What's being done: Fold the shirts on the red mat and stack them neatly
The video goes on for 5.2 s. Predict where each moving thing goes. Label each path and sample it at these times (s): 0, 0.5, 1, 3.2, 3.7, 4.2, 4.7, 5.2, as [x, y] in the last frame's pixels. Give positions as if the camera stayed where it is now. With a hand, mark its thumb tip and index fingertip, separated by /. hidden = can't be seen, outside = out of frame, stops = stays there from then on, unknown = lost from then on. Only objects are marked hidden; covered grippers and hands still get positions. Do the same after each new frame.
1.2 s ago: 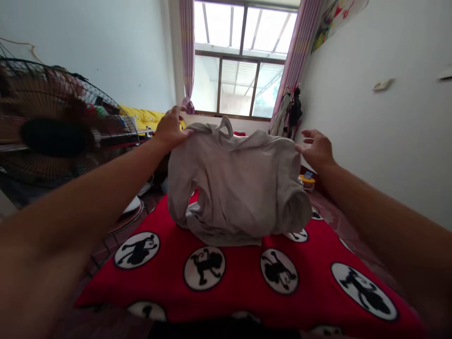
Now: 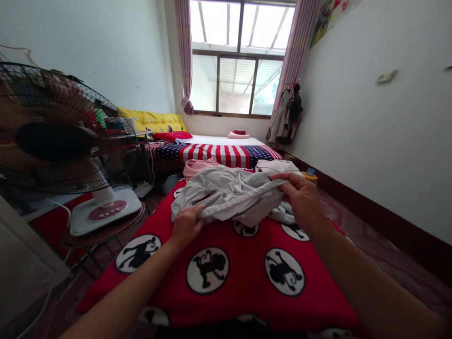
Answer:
pale grey-green shirt: [233, 193] [238, 198] [238, 209] [233, 227] [236, 234] [237, 234] [241, 233] [236, 223]
left hand: [201, 219]/[205, 206] [174, 183]/[178, 181] [166, 208]/[174, 206] [146, 242]/[152, 246] [197, 201]/[193, 196] [183, 203]/[186, 198] [216, 199]/[221, 196] [217, 187]/[213, 182]
right hand: [279, 183]/[273, 177] [320, 181]/[312, 177] [340, 236]/[327, 232] unknown

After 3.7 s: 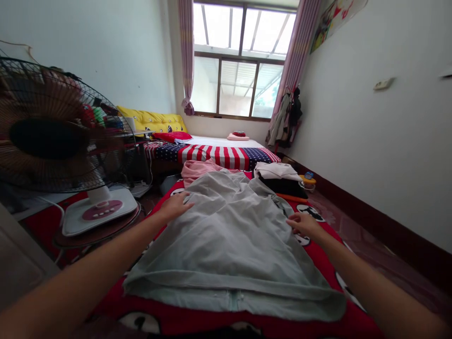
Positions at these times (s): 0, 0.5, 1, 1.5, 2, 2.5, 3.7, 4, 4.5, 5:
pale grey-green shirt: [232, 237] [233, 237] [237, 236] [232, 226] [228, 220] [225, 215] [227, 238] [227, 244] [225, 240] [223, 238]
left hand: [193, 204]/[190, 198] [179, 204]/[183, 200] [213, 201]/[218, 199] [214, 189]/[210, 184] [215, 190]/[219, 190] [221, 191]/[220, 182] [220, 205]/[214, 195] [213, 216]/[208, 205] [195, 212]/[192, 204] [182, 203]/[182, 204]
right hand: [286, 220]/[288, 221] [302, 224]/[301, 228] [277, 208]/[274, 209] [251, 192]/[249, 187] [233, 183]/[233, 175] [221, 171]/[221, 165] [230, 206]/[235, 199] [237, 218]/[239, 209] [247, 218]/[244, 216] [247, 214]/[245, 215]

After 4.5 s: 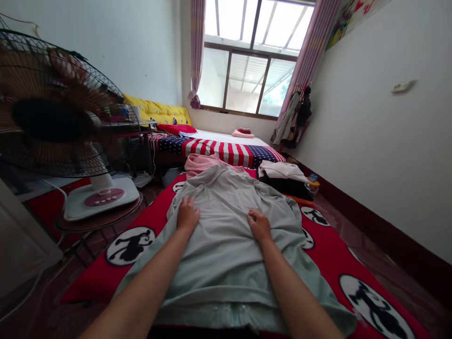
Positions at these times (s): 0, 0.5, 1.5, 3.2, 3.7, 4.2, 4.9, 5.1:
pale grey-green shirt: [226, 237] [225, 235] [229, 239] [236, 226] [230, 222] [225, 214] [231, 223] [232, 223]
left hand: [197, 207]/[195, 199] [184, 197]/[185, 198] [210, 207]/[211, 201] stops
right hand: [250, 217]/[246, 215] [250, 212]/[248, 213] [269, 206]/[265, 205] [289, 188]/[290, 185] [249, 182]/[252, 174] unknown

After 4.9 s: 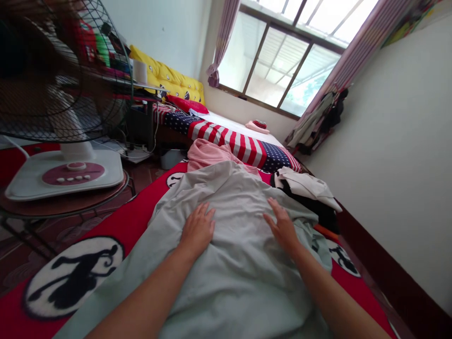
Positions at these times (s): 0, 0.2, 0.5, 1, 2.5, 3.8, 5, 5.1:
pale grey-green shirt: [234, 245] [234, 243] [236, 240] [235, 238] [227, 271] hidden [241, 322] [241, 298]
left hand: [213, 221]/[215, 210] [213, 221]/[215, 210] [222, 222]/[230, 215] [229, 188]/[234, 179] [210, 237]/[213, 218] unknown
right hand: [266, 215]/[269, 202] [263, 224]/[270, 215] [265, 224]/[271, 216] [265, 224]/[271, 216] [323, 319]/[332, 324] unknown

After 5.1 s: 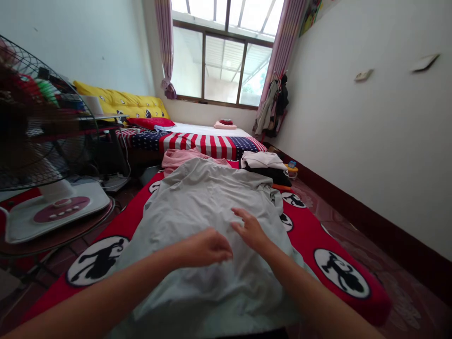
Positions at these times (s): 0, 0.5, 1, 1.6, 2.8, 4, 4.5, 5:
pale grey-green shirt: [212, 231] [219, 237] [219, 224] [219, 208] [215, 210] [213, 220] stops
left hand: [227, 255]/[231, 256] [193, 211]/[189, 203] [205, 208]/[204, 204] [217, 197]/[214, 190] [212, 195]/[215, 191] [145, 182]/[143, 185] [146, 160]/[137, 164] [158, 205]/[150, 200]
right hand: [233, 222]/[230, 209] [266, 209]/[271, 200] [246, 206]/[250, 197] [222, 192]/[220, 190] [214, 205]/[212, 200] stops

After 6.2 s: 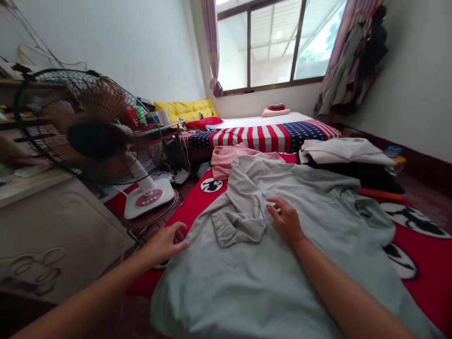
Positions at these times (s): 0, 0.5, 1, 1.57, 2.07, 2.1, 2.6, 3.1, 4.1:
pale grey-green shirt: [265, 247] [266, 246] [273, 264] [298, 255] [293, 233] [291, 230] [285, 210] [281, 206] [288, 217]
left hand: [191, 241]/[189, 232] [178, 286]/[184, 267] [214, 279]/[221, 244] [292, 311]/[289, 276] [261, 212]/[264, 200] [261, 210]/[261, 195] [267, 211]/[261, 198] stops
right hand: [267, 206]/[265, 202] [233, 242]/[227, 214] [274, 111]/[267, 116] [312, 141]/[305, 139] [331, 184]/[339, 178] [330, 182]/[335, 176] [246, 162]/[250, 158] [252, 156]/[253, 158] [255, 167]/[257, 162]

